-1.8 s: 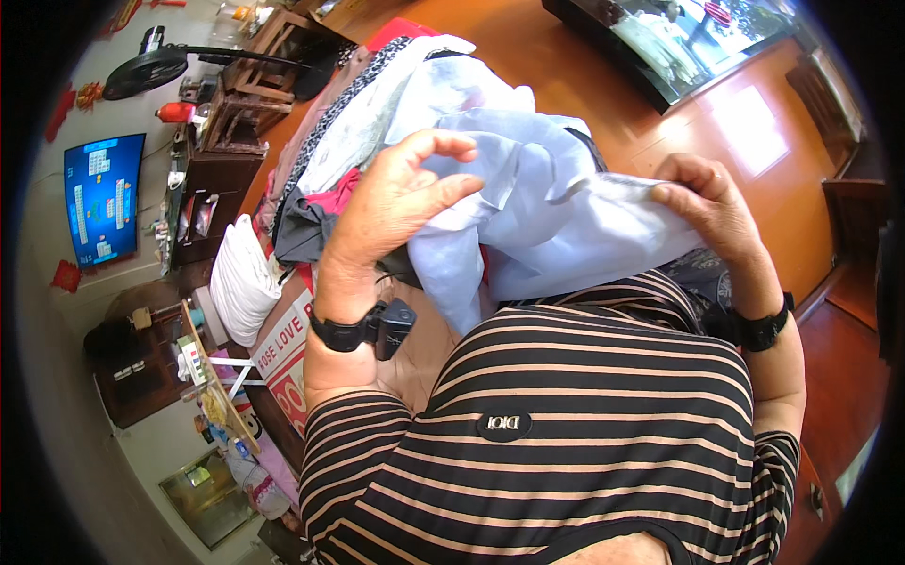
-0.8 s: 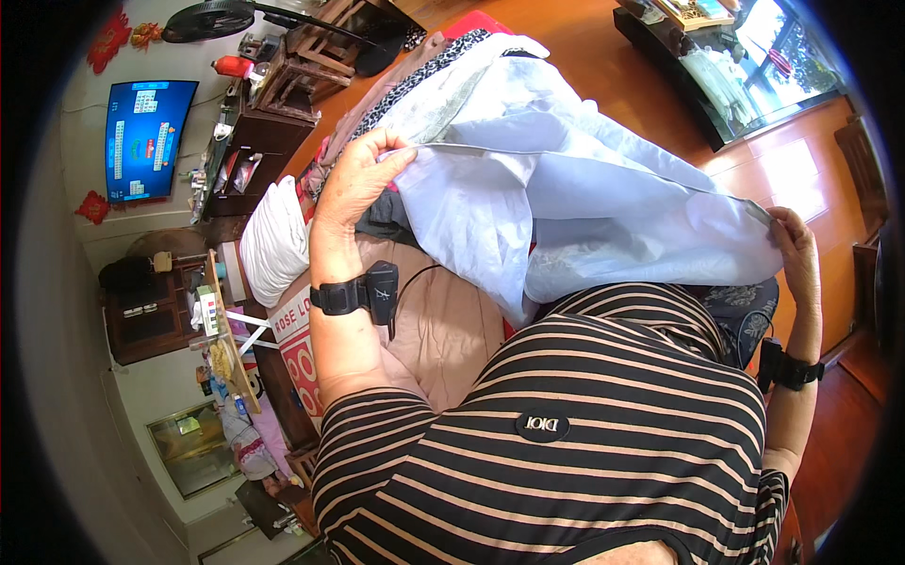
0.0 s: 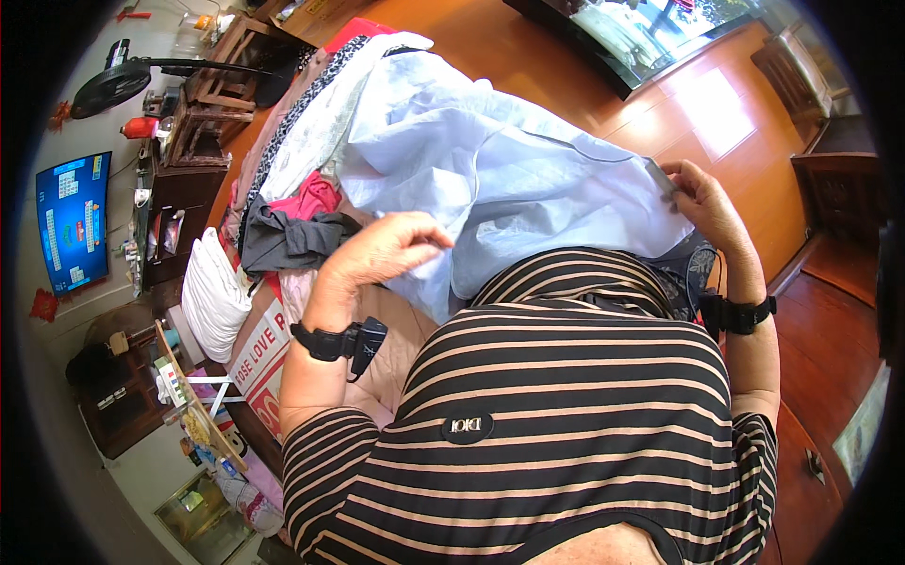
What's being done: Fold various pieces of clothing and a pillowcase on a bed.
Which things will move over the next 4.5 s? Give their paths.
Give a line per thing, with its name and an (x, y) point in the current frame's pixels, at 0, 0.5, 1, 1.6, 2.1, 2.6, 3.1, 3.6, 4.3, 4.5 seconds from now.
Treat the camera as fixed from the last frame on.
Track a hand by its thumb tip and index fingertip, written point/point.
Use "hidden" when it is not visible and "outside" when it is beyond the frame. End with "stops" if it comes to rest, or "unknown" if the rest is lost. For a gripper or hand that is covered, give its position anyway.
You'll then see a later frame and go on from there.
light blue garment: (488, 177) (492, 170) (506, 160) (497, 143) (514, 183) (531, 182) (520, 184) (521, 177) (537, 182) (487, 138)
left hand: (436, 247)/(448, 242) (483, 207)/(483, 197) (488, 190)/(494, 183) (602, 176)/(606, 164) (583, 165)/(580, 165) (544, 144)/(545, 149) (538, 146)/(534, 151) (515, 102)/(512, 99) (542, 142)/(552, 119) (627, 190)/(634, 160)
right hand: (677, 195)/(660, 171) (652, 208)/(642, 183) (648, 195)/(636, 186) (659, 203)/(641, 188) (661, 196)/(648, 190) (677, 187)/(671, 190) (684, 175)/(670, 177) (668, 178)/(672, 173) (649, 189)/(650, 193) (659, 184)/(650, 185)

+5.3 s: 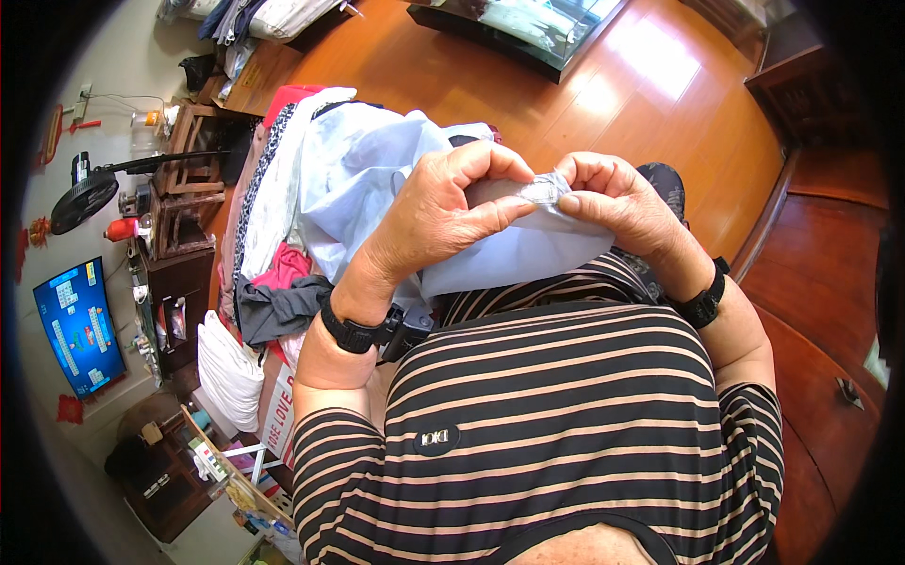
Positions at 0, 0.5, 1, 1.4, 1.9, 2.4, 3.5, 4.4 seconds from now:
light blue garment: (403, 191) (444, 228) (414, 237) (419, 231) (430, 207) (410, 207) (432, 216) (402, 226)
left hand: (530, 202)/(525, 178) (435, 199)/(438, 184) (402, 199)/(412, 168) (385, 202)/(390, 184) (414, 234)/(396, 223) (408, 257)/(412, 252) (436, 160)/(433, 160) (396, 171)/(387, 176)
right hand: (563, 192)/(551, 190) (571, 174)/(568, 186) (577, 158)/(570, 168) (608, 148)/(605, 158) (626, 195)/(632, 196) (539, 171)/(526, 151) (523, 110)/(523, 105) (500, 111)/(471, 104)

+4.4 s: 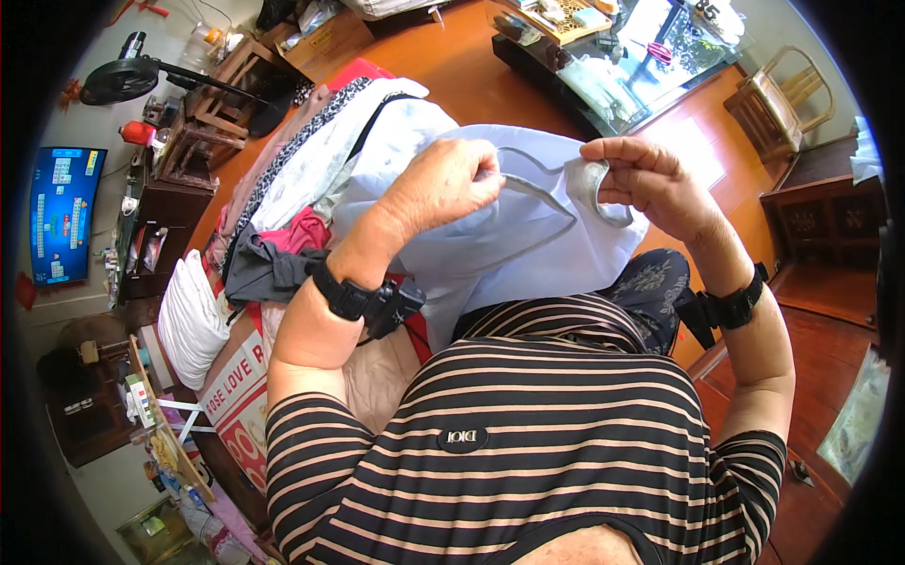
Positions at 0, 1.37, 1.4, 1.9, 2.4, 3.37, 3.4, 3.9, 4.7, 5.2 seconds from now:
light blue garment: (488, 226) (467, 222) (465, 223) (471, 215) (461, 180) (458, 200) (458, 202) (467, 218) stops
left hand: (497, 176)/(483, 176) (472, 185)/(462, 192) (468, 184)/(458, 191) (486, 174)/(482, 186) (497, 212)/(500, 212) (481, 268)/(482, 254) (478, 281)/(481, 268) (461, 320)/(472, 312) (457, 307)/(466, 297) (471, 297)/(468, 281)
right hand: (615, 164)/(592, 148) (567, 135)/(569, 134) (568, 136)/(568, 133) (537, 217)/(545, 212) (547, 223)/(548, 218) (574, 255)/(577, 246) (578, 266)/(581, 258) (595, 302)/(598, 296) (620, 245)/(625, 227) (575, 260)/(569, 246)

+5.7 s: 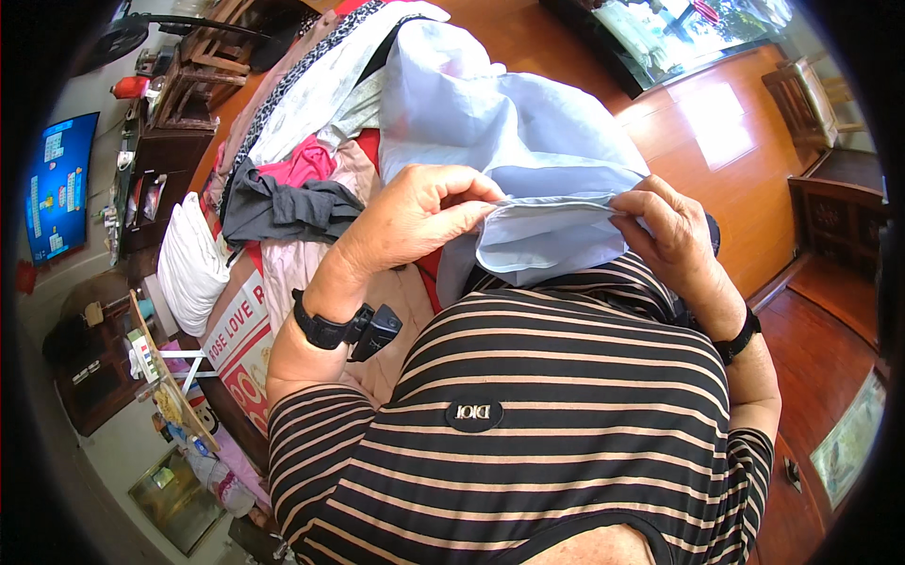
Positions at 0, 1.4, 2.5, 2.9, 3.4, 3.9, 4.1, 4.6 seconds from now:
light blue garment: (502, 155) (496, 168) (486, 120) (486, 124) (489, 129) (516, 136) (510, 139) (505, 134)
left hand: (489, 204)/(500, 199) (468, 145)/(466, 150) (540, 180)/(548, 177) (548, 202)/(537, 181) (521, 195)/(511, 195) (518, 206)/(509, 204) (517, 208)/(508, 205) (523, 207)/(520, 201)
right hand: (624, 210)/(620, 206) (638, 241)/(641, 231) (604, 175)/(607, 170) (603, 183)/(613, 176) (606, 214)/(624, 192) (613, 226)/(625, 208) (624, 216)/(638, 209) (626, 212)/(637, 201)

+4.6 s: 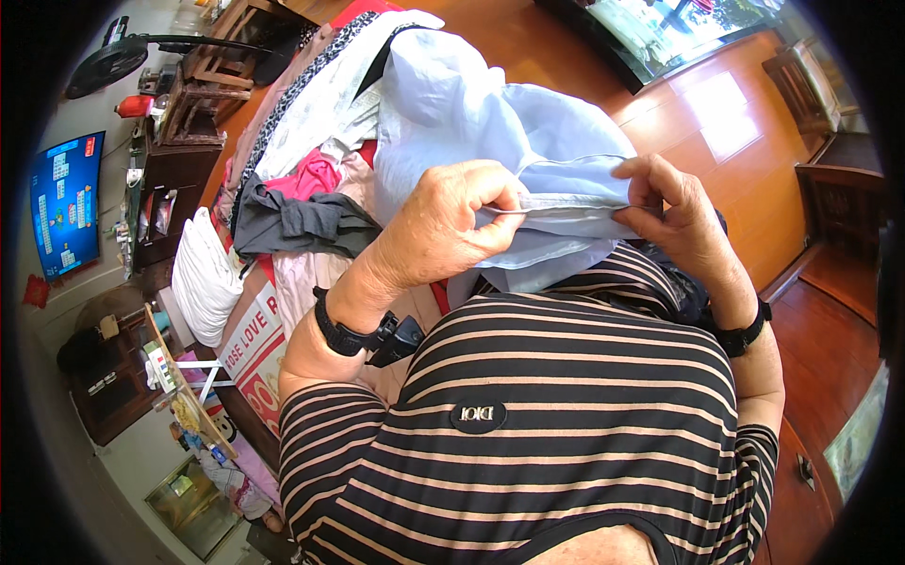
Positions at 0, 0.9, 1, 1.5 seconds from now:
left hand: (515, 214)/(512, 209) (523, 223)/(538, 214) (515, 228)/(527, 221) (527, 233)/(537, 216)
right hand: (624, 212)/(634, 200) (590, 234)/(589, 222) (603, 244)/(600, 232) (607, 244)/(605, 226)

